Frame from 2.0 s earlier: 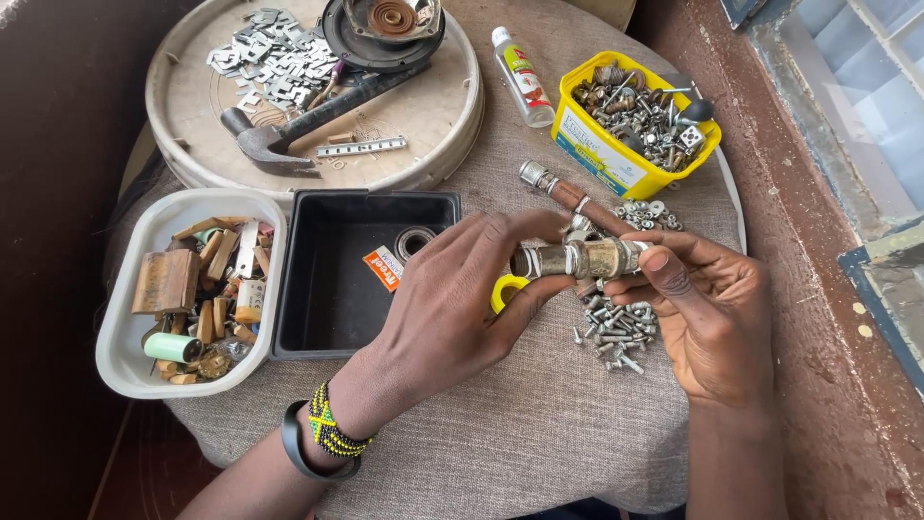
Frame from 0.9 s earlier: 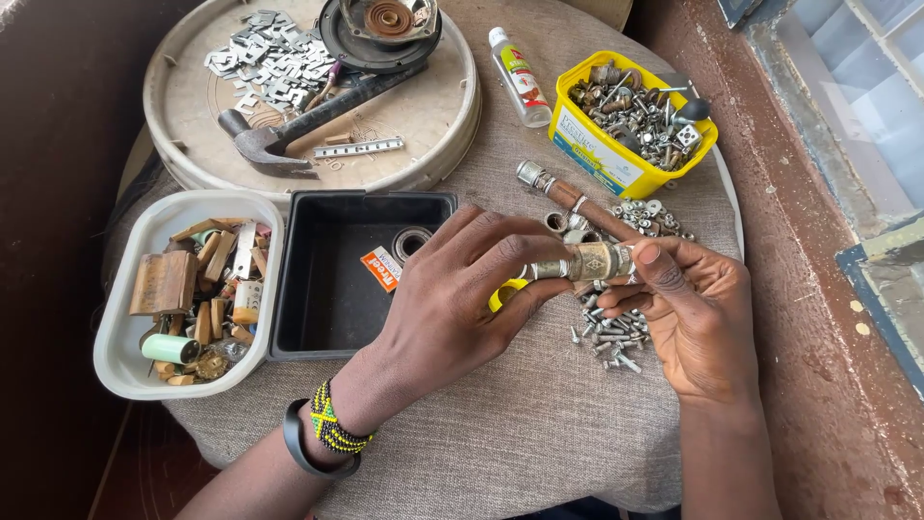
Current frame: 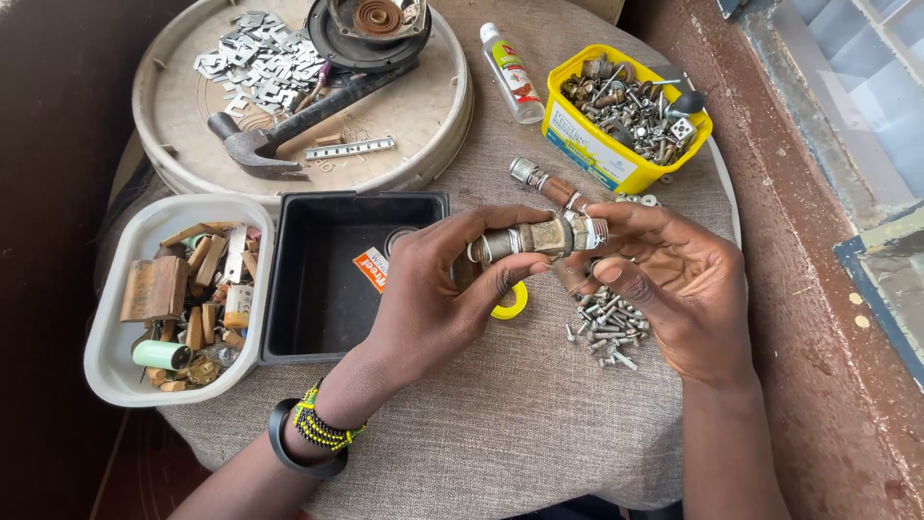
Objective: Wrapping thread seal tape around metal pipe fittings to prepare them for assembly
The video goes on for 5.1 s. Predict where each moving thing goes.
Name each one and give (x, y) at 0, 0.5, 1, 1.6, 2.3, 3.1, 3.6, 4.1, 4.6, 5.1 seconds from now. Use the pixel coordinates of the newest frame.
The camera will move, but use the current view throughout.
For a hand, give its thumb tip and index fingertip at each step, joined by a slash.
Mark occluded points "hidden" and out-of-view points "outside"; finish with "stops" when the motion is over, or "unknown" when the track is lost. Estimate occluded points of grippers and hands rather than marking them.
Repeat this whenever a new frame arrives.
taped brass and steel valve fitting: (540, 238) (544, 253) (551, 255) (541, 245) (555, 286) (569, 152) (559, 174) stops
grey metal fitting with blue end: (567, 238) (567, 238) (567, 238) (567, 238) (567, 238) (567, 238) (567, 238) (587, 223) (559, 232) (512, 227)
left hand: (545, 263)/(543, 223) (545, 278)/(551, 235) (550, 282)/(556, 238) (540, 265)/(549, 227) (566, 284)/(558, 275) (526, 280)/(501, 281) (505, 293)/(501, 285) (490, 299)/(488, 290) (543, 270)/(532, 206) (520, 246)/(515, 207)
right hand: (599, 273)/(591, 216) (606, 257)/(589, 233) (589, 275)/(592, 228) (585, 295)/(608, 234) (559, 334)/(565, 256) (563, 170)/(579, 135) (583, 189)/(593, 172) (615, 243)/(616, 202) (591, 254)/(593, 200) (539, 283)/(554, 205)

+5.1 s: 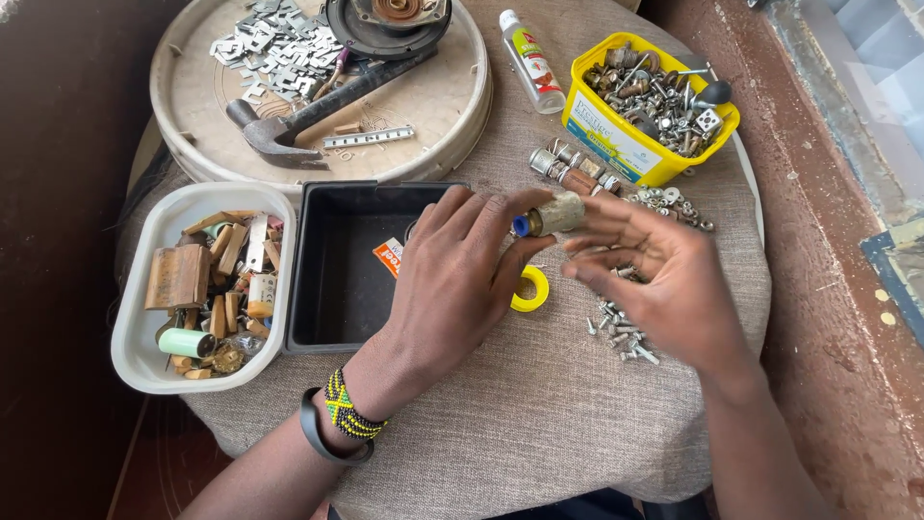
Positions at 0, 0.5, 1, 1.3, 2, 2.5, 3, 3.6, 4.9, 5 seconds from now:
grey metal fitting with blue end: (550, 218) (538, 210) (529, 268) (538, 267) (526, 279) hidden hidden hidden (537, 265) (537, 265)
yellow thread seal tape roll: (525, 289) (538, 289) (585, 297) (596, 287) (608, 304) (630, 293) (619, 304) (601, 301) (588, 243) (586, 238)
left hand: (553, 237)/(548, 198) (531, 224)/(533, 195) (534, 273)/(520, 267) (549, 289)/(542, 263) (542, 262)/(535, 268) (587, 334)/(573, 284) (579, 317)/(566, 295) (569, 277)/(556, 271) (513, 263)/(497, 266) (514, 255)/(495, 264)
right hand: (567, 276)/(582, 197) (531, 325)/(523, 254) (603, 328)/(573, 260) (625, 312)/(587, 255) (643, 332)/(592, 277) (676, 310)/(611, 258) (673, 318)/(606, 273) (629, 320)/(581, 277) (578, 279)/(564, 225) (573, 269)/(566, 220)

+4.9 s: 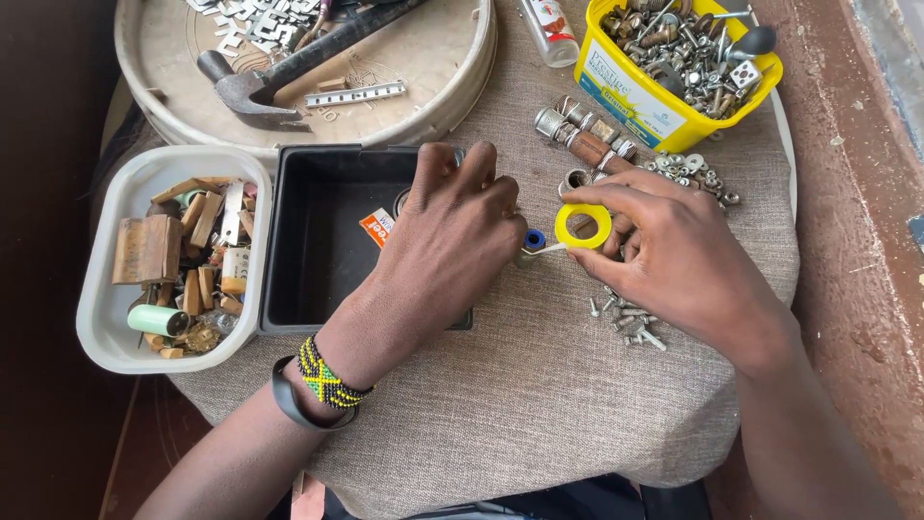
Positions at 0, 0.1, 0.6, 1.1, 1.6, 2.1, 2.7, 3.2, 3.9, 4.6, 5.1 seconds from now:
yellow thread seal tape roll: (583, 225) (581, 220) (571, 203) (561, 200) (562, 200) (564, 202) (565, 213) (573, 185) (570, 307) (560, 305) (560, 305)
left hand: (505, 241)/(487, 244) (507, 232)/(485, 242) (521, 226)/(503, 238) (528, 215)/(514, 223) (530, 211)/(531, 209) (557, 263)/(534, 236) (532, 246)/(530, 244) (529, 262)/(530, 258) (543, 263)/(543, 238) (532, 267)/(544, 221) (538, 269)/(550, 204)
right hand: (577, 260)/(564, 199) (572, 250)/(566, 194) (562, 232)/(555, 176) (545, 230)/(543, 172) (539, 225)/(542, 169) (553, 230)/(546, 172) (552, 242)/(539, 208) (556, 214)/(546, 197) (543, 331)/(542, 289) (553, 252)/(549, 219) (555, 270)/(549, 246)

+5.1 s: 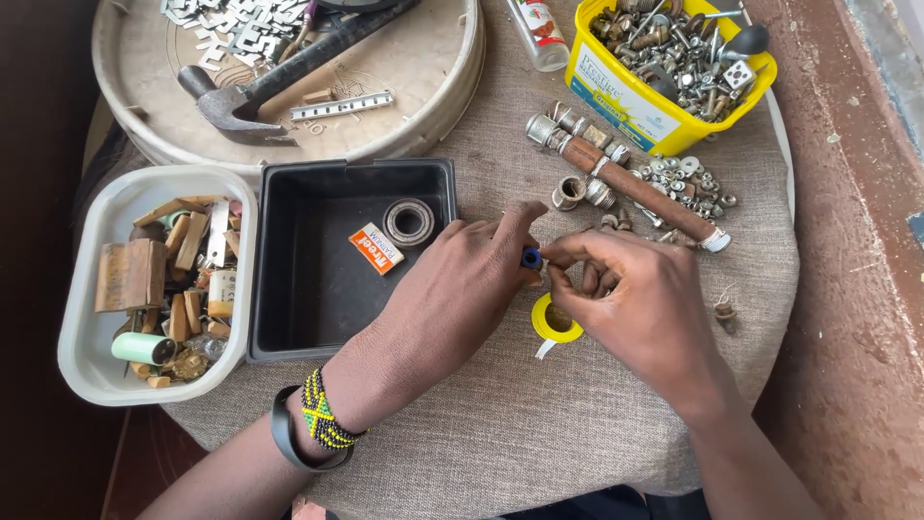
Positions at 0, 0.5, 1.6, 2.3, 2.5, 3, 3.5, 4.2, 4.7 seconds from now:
grey metal fitting with blue end: (530, 260) (529, 263) (535, 272) (536, 270) (536, 271) (536, 271) (534, 270) (536, 271) (543, 277)
left hand: (534, 280)/(544, 214) (546, 286)/(530, 256) (546, 293)/(545, 250) (548, 287)/(552, 223) (542, 291)/(551, 226) (547, 290)/(552, 224) (537, 289)/(553, 227) (546, 308)/(537, 255) (554, 288)/(524, 284)
right hand: (551, 281)/(545, 257) (562, 298)/(558, 244) (549, 280)/(564, 235) (547, 294)/(575, 261) (556, 276)/(575, 256) (553, 288)/(569, 264) (550, 293)/(565, 256) (555, 280)/(547, 252) (558, 293)/(561, 280)

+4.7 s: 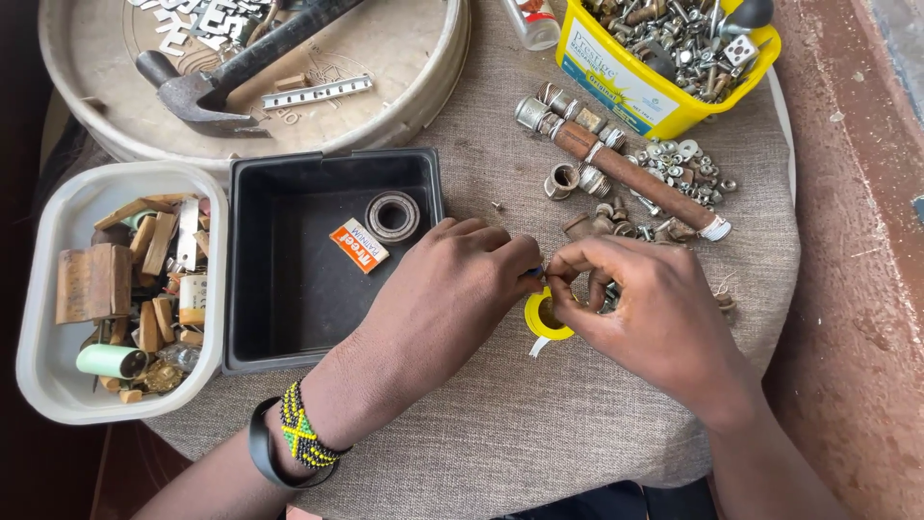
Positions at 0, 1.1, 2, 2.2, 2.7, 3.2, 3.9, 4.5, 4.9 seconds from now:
grey metal fitting with blue end: (536, 273) (522, 273) (525, 276) (527, 276) (524, 274) (522, 273) (525, 272) (533, 262) (555, 246)
left hand: (547, 285)/(515, 281) (484, 280)/(510, 286) (487, 289)/(515, 290) (482, 290)/(520, 286) (535, 280)/(509, 279) (534, 279)/(512, 275) (502, 271)/(536, 263) (543, 275)/(534, 233) (552, 277)/(553, 223)
right hand: (552, 290)/(554, 277) (532, 301)/(519, 289) (536, 284)/(540, 287) (564, 283)/(549, 288) (557, 281)/(556, 274) (559, 268)/(559, 259) (619, 260)/(543, 247) (530, 299)/(537, 233) (569, 280)/(585, 203)

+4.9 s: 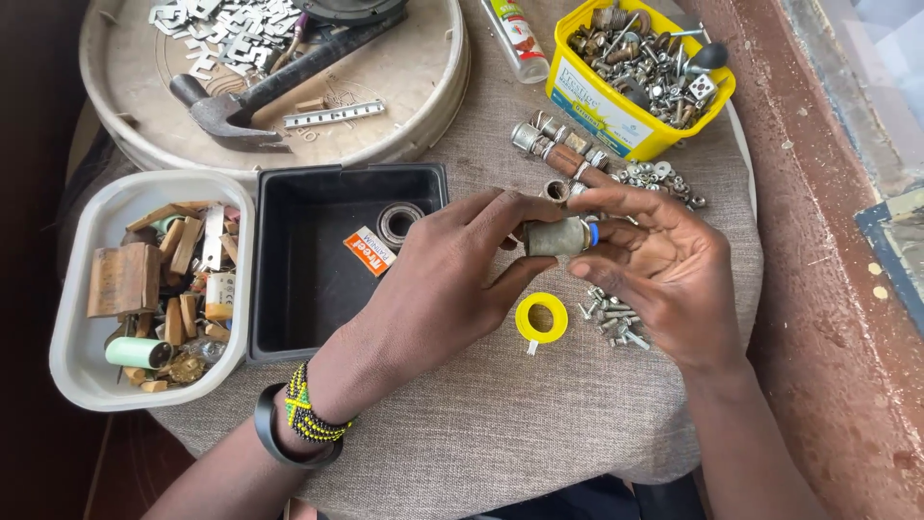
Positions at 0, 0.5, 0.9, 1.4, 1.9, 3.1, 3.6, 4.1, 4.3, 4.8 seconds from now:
grey metal fitting with blue end: (559, 237) (579, 228) (604, 221) (587, 206) (502, 156) (517, 181) stops
yellow thread seal tape roll: (541, 318) (541, 318) (541, 318) (541, 318) (541, 318) (541, 318) (541, 318) (541, 318) (541, 318) (598, 259)
rusty brown tee pipe fitting: (579, 244) (579, 244) (579, 244) (579, 244) (579, 244) (579, 244) (576, 227) (543, 220) (527, 209) (528, 234)
left hand: (556, 264)/(557, 219) (549, 248)/(557, 222) (561, 249)/(570, 205) (560, 238)/(542, 175) (492, 267)/(502, 258) (502, 263)/(499, 263) (546, 260)/(540, 198) (551, 246)/(540, 205) (530, 233)/(518, 209) (523, 272)/(524, 249)
right hand: (570, 269)/(581, 205) (574, 265)/(586, 223) (594, 282)/(606, 222) (604, 212)/(600, 180) (527, 171)/(518, 136) (572, 281)/(562, 215) (594, 251)/(579, 194) (571, 275)/(576, 206) (553, 368)/(513, 310) (599, 297)/(596, 229)

